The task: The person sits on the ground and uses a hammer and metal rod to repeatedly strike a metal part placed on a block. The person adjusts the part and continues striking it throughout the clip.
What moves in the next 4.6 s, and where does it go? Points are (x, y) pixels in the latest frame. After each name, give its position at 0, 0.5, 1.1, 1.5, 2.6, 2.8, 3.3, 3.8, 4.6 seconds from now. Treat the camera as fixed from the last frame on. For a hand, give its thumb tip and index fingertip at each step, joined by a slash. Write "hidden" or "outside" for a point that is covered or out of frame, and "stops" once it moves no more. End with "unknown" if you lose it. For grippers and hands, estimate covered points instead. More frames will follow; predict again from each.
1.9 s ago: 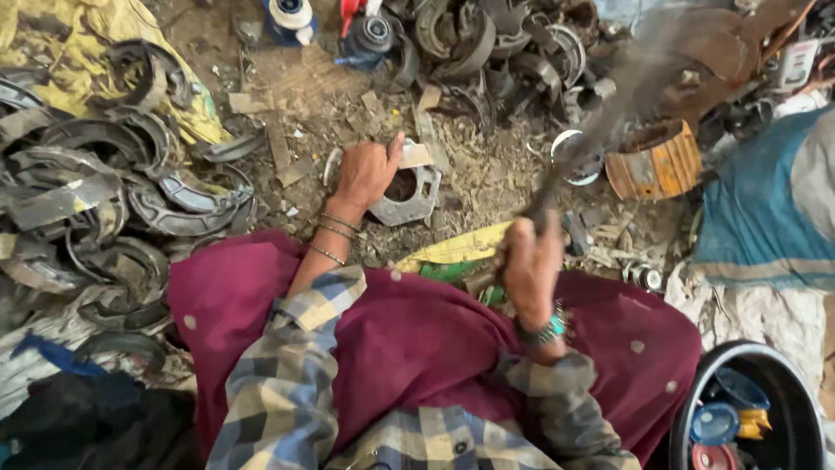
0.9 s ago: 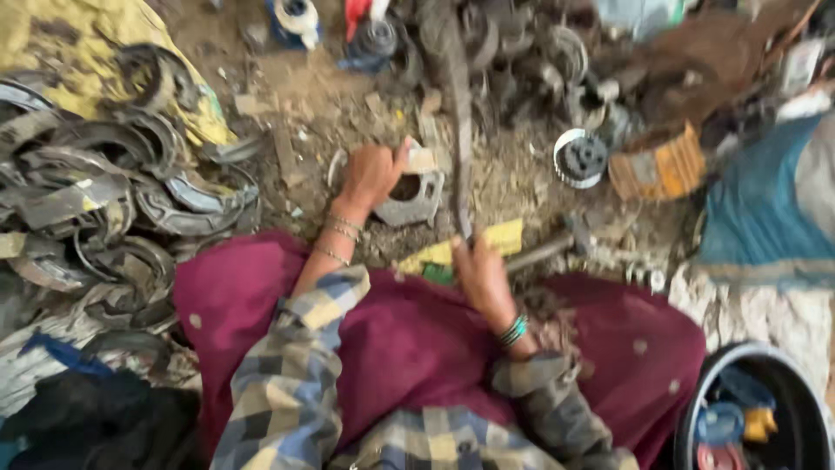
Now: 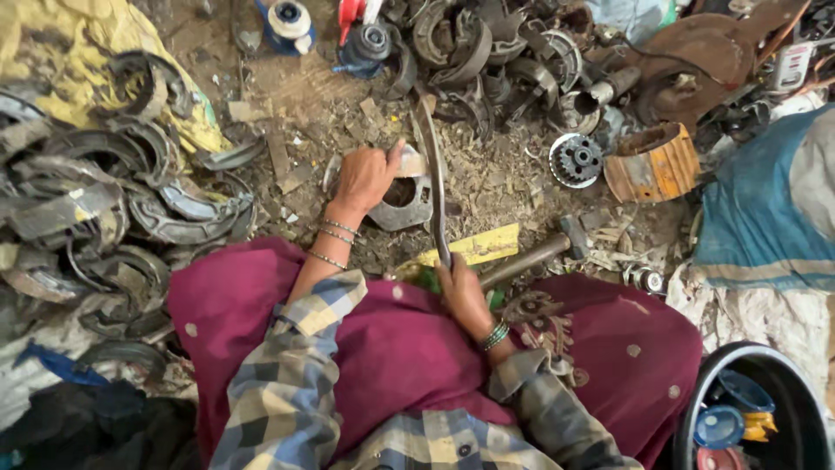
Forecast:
long flat metal blade: (437, 189) (429, 192) (454, 178) (429, 190) (525, 167) (479, 175) (435, 181) (435, 177) (563, 161)
curved metal brake shoe: (398, 163) (387, 157) (400, 175) (399, 176) (406, 182) (406, 179) (406, 180) (405, 179) (410, 185)
left hand: (404, 144)/(380, 173) (384, 134)/(370, 164) (400, 147)/(387, 177) (403, 149)/(391, 181) (416, 155)/(401, 185) stops
right hand: (443, 257)/(448, 258) (432, 265)/(444, 261) (443, 262)/(448, 258) (436, 257)/(449, 251) (478, 249)/(484, 246) (465, 239)/(471, 239) (445, 240)/(457, 237) (439, 239)/(454, 235) (473, 239)/(487, 227)

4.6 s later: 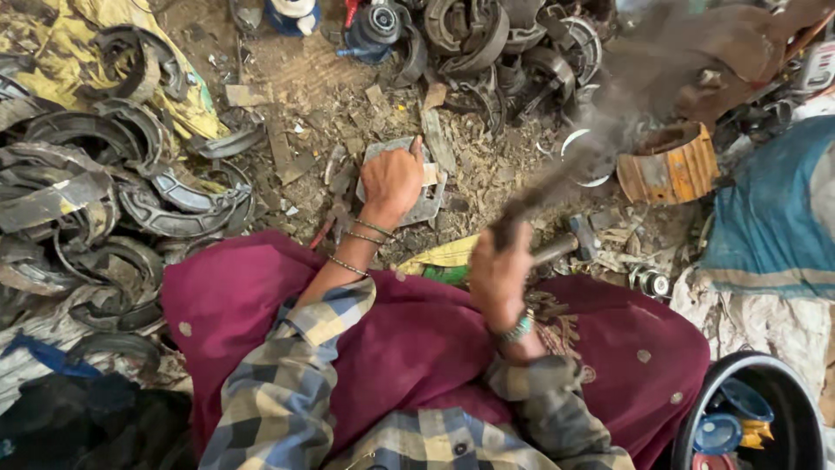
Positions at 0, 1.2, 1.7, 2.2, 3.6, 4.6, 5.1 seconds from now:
long flat metal blade: (574, 157) (440, 173) (437, 174) (436, 175) (410, 172) (400, 184) (398, 186)
curved metal brake shoe: (414, 175) (412, 175) (400, 149) (394, 149) (370, 153) (368, 166) (368, 167)
left hand: (421, 141)/(405, 171) (418, 140)/(401, 170) (412, 130)/(382, 174) (406, 166)/(387, 135) (373, 175)/(361, 142) (384, 170)/(365, 153) (382, 163)/(361, 162)
right hand: (477, 234)/(492, 222) (438, 237)/(451, 232) (437, 238)/(444, 243) (434, 238)/(443, 243) (407, 238)/(423, 240) (399, 256)/(416, 256) (397, 258)/(415, 259)

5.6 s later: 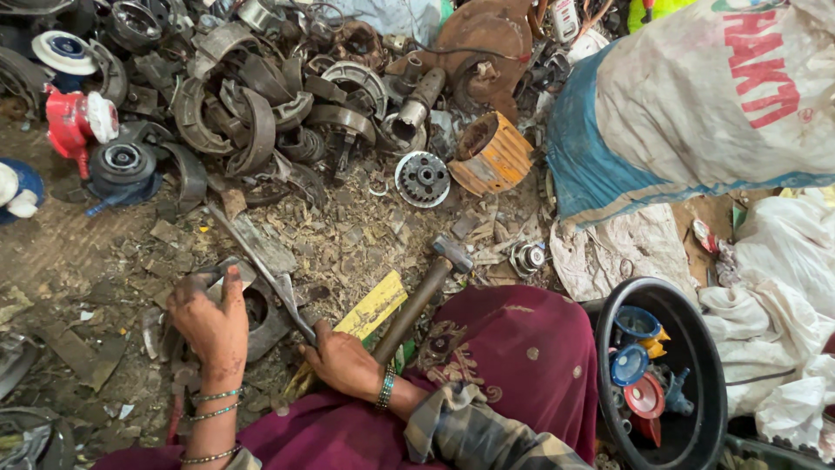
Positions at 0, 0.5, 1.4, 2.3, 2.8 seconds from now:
curved metal brake shoe: (222, 282) (222, 283) (217, 287) (214, 264) (216, 266)
left hand: (237, 269)/(214, 281) (225, 275)/(212, 284) (251, 277)/(212, 279) (238, 262)/(202, 249) (249, 264)/(205, 251)
right hand: (304, 349)/(323, 337) (302, 352)/(321, 341) (299, 355)/(318, 339) (294, 333)/(311, 319) (293, 335)/(309, 317)

